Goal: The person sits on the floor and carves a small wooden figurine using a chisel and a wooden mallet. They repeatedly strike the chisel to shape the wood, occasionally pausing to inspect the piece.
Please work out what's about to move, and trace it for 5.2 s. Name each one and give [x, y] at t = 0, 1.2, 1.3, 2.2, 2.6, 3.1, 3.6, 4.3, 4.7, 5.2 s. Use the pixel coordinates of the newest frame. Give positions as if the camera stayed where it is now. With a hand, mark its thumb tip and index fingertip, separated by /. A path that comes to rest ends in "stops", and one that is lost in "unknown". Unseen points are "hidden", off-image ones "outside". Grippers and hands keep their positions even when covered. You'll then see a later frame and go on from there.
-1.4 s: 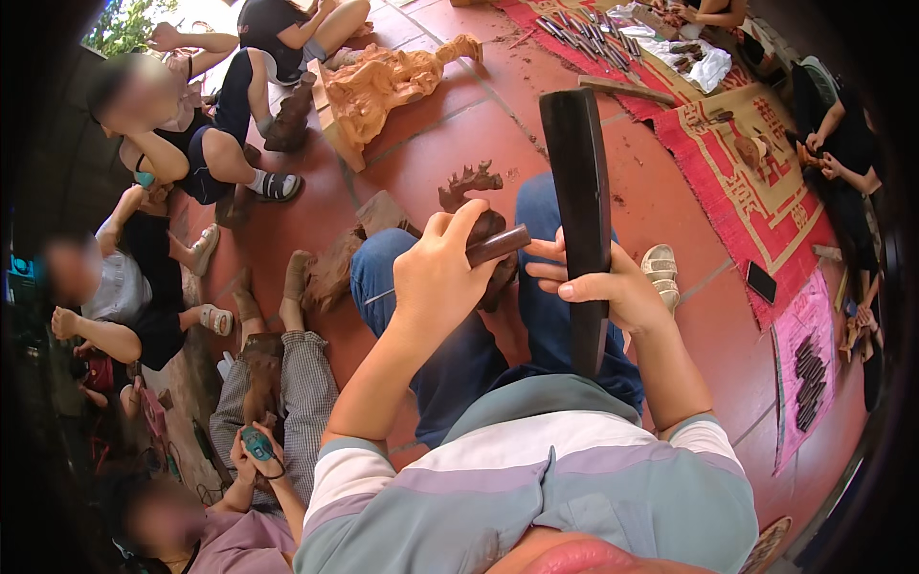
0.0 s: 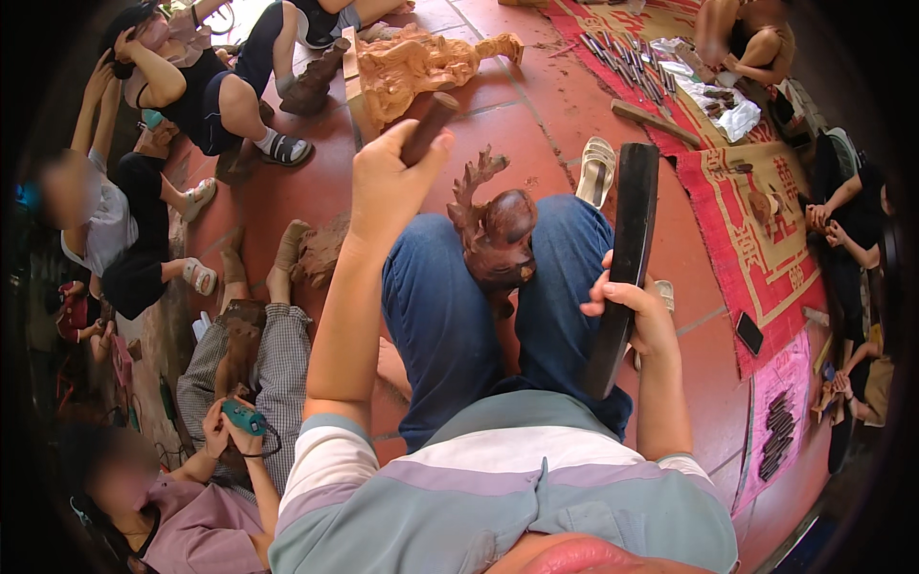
wood-handled chisel: [416, 143] [497, 268] [498, 269] [498, 263] [489, 260] [494, 272] [498, 259] [493, 260] stops
dark wooden bar mallet: [627, 265] [642, 359] [638, 353] [625, 333] [616, 317] [615, 326] [622, 332] [617, 319] [621, 317] [616, 341]
left hand: [442, 143]/[435, 129] [551, 341]/[517, 321] [551, 337]/[519, 319] [545, 309]/[521, 308] [529, 306]/[508, 304] [536, 316]/[515, 313] [542, 298]/[522, 302] [532, 294]/[512, 299] [552, 309]/[529, 306] [539, 311]/[518, 310]
right hand: [608, 288]/[604, 262] [633, 301]/[638, 313] [632, 296]/[634, 311] [630, 288]/[635, 297] [623, 286]/[624, 295] [618, 291]/[622, 290] [618, 288]/[624, 296] [621, 287]/[627, 291] [626, 285]/[629, 284] [609, 297]/[616, 305]

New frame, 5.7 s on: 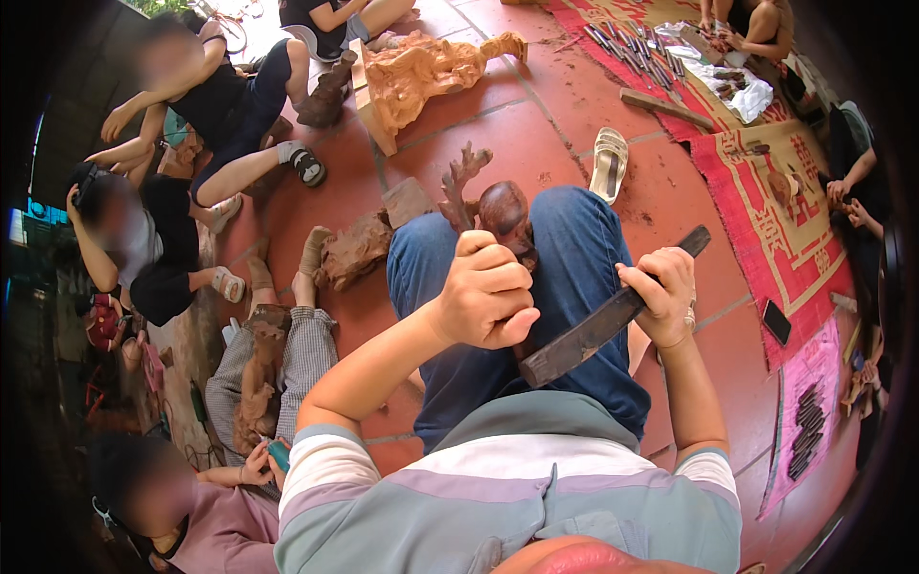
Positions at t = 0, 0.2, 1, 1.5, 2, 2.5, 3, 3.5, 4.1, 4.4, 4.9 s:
wood-handled chisel: [485, 265] [484, 270] [475, 250] [492, 256] [488, 247] [496, 242] [496, 243] [496, 245] [478, 236] [490, 256] [487, 250]
dark wooden bar mallet: [620, 310] [614, 312] [620, 299] [619, 320] [612, 300] [611, 296] [611, 293] [608, 295] [606, 296] [604, 307] [610, 291]
left hand: [535, 310]/[516, 308] [526, 318]/[509, 314] [528, 283]/[510, 288] [529, 302]/[504, 300] [520, 296]/[500, 295] [539, 292]/[514, 292] [542, 284]/[515, 289] [535, 284]/[514, 289] [515, 272]/[495, 279] [530, 299]/[509, 302] [528, 290]/[507, 292]
right hand: [622, 270]/[623, 273] [612, 275]/[613, 279] [624, 268]/[622, 267] [618, 280]/[619, 281] [613, 265]/[608, 274] [614, 258]/[610, 270] [614, 257]/[610, 267] [608, 262]/[600, 274] stops

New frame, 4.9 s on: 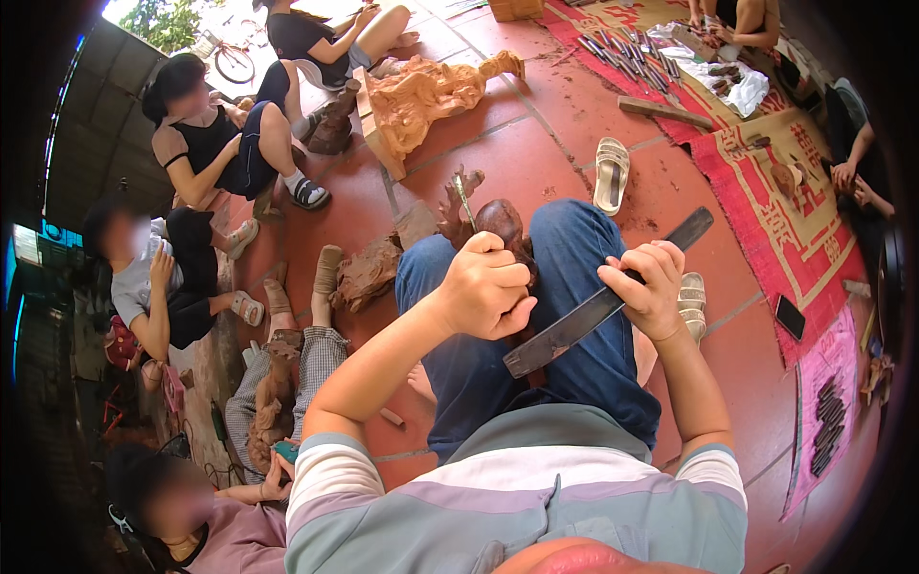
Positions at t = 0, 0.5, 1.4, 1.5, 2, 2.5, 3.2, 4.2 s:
dark wooden bar mallet: [610, 298] [601, 311] [605, 318] [604, 316] [611, 318] [608, 313] [617, 316] [705, 245]
left hand: [529, 302]/[509, 305] [526, 320]/[510, 317] [529, 312]/[509, 314] [526, 311]/[507, 312] [528, 301]/[510, 304] [535, 297]/[512, 300] [536, 313]/[513, 313] [510, 264]/[502, 196]
right hand: [610, 271]/[601, 280] [605, 278]/[597, 283] [606, 281]/[602, 282] [603, 282]/[599, 281] [606, 280]/[602, 288] [609, 273]/[601, 288] [607, 274]/[619, 267] [645, 253]/[669, 220]

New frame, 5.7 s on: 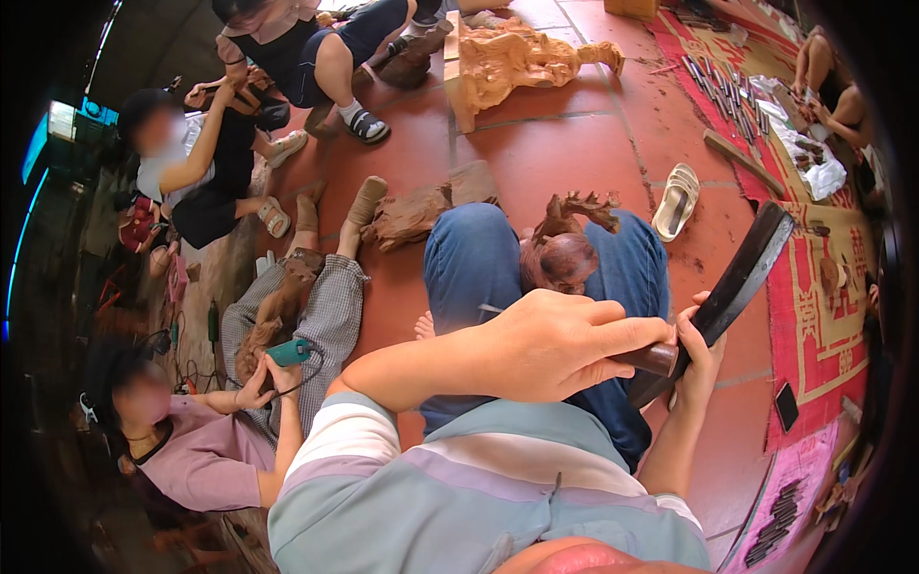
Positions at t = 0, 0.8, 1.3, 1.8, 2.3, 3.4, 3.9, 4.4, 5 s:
wood-handled chisel: [610, 347] [566, 315] [552, 174] [610, 223] [366, 187] [669, 394] [709, 344] [699, 329] [707, 315]
dark wooden bar mallet: [718, 309] [717, 305] [694, 302] [671, 318] [582, 374] [571, 416] stops
small dark wooden figurine: [561, 261] [561, 261] [560, 264] [571, 274] [571, 274] [571, 274] [562, 259] [508, 234] [485, 229]
left hand: [618, 374]/[661, 331] [569, 323]/[597, 297] [577, 198]/[584, 169] [615, 231]/[613, 160] [350, 190]/[368, 91] [641, 376]/[675, 346] [577, 242]/[574, 184] [477, 174]/[480, 123] [433, 169]/[426, 125]
right hand: [683, 319]/[699, 292] [680, 324]/[695, 295] [653, 338]/[673, 313] [641, 350]/[659, 327] [597, 413]/[598, 375] [636, 364]/[653, 324] [697, 316]/[703, 300] [680, 324]/[697, 301] [692, 312]/[703, 283]

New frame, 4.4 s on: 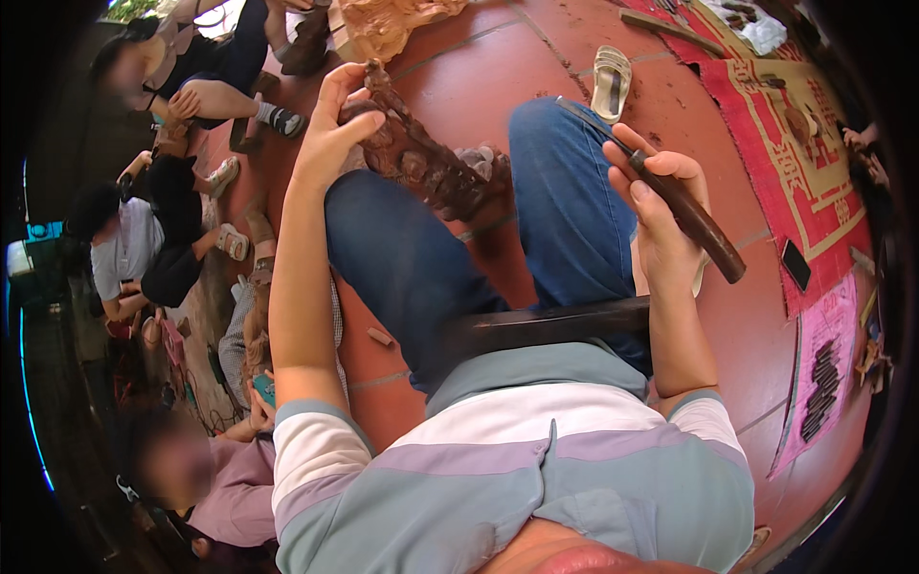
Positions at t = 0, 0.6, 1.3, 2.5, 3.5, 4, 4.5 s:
wood-handled chisel: [661, 184] [661, 162] [655, 164] [527, 139] [524, 115] [523, 89] [521, 85]
small dark wooden figurine: [428, 161] [406, 166] [470, 187] [465, 165] [463, 159] stops
left hand: [375, 116]/[363, 69] [335, 129]/[316, 93] [488, 138]/[430, 67] [427, 106]/[434, 104] [441, 98]/[445, 97] [436, 94]/[447, 99] [424, 93]/[441, 101]
right hand: [636, 184]/[646, 153] [641, 163]/[643, 129] [612, 153]/[616, 120] [487, 143]/[475, 124] [493, 124]/[487, 118] [496, 101]/[481, 99] [489, 101]/[476, 102]

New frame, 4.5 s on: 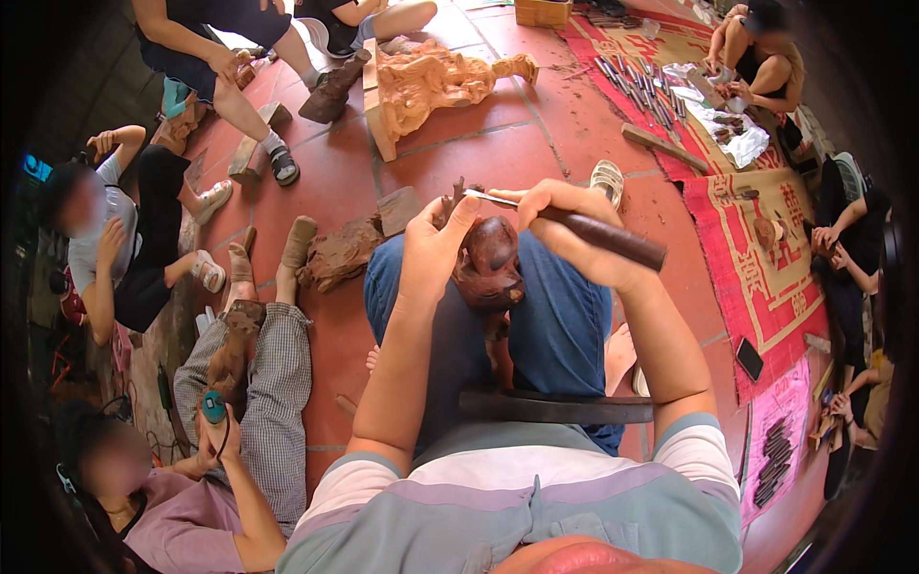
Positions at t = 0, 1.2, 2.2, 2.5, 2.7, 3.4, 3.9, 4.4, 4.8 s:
wood-handled chisel: [567, 220] [506, 275] [527, 292] [658, 193] [696, 199] [681, 176] [624, 151] [627, 148] [554, 75]
small dark wooden figurine: [490, 264] [470, 267] [468, 257] [472, 260] [482, 258] [482, 261] [503, 233] [510, 233] [487, 239]
light brown wooden bar mallet: [665, 146] [665, 146] [665, 146] [665, 146] [665, 146] [665, 146] [665, 146] [665, 144] [550, 77]
left hand: [468, 196]/[476, 204] [453, 196]/[467, 205] [446, 200]/[467, 204] [442, 206]/[457, 206] [458, 204]/[469, 204] [449, 223]/[463, 208] [452, 234]/[470, 222] [469, 238]/[480, 229] [441, 262]/[467, 248]
right hand: [537, 227]/[527, 225] [463, 270]/[477, 259] [475, 264]/[492, 252] [641, 163]/[630, 161] [686, 177]/[680, 182] [673, 182]/[677, 182] [631, 157]/[618, 136] [630, 147]/[627, 145] [548, 85]/[548, 71]

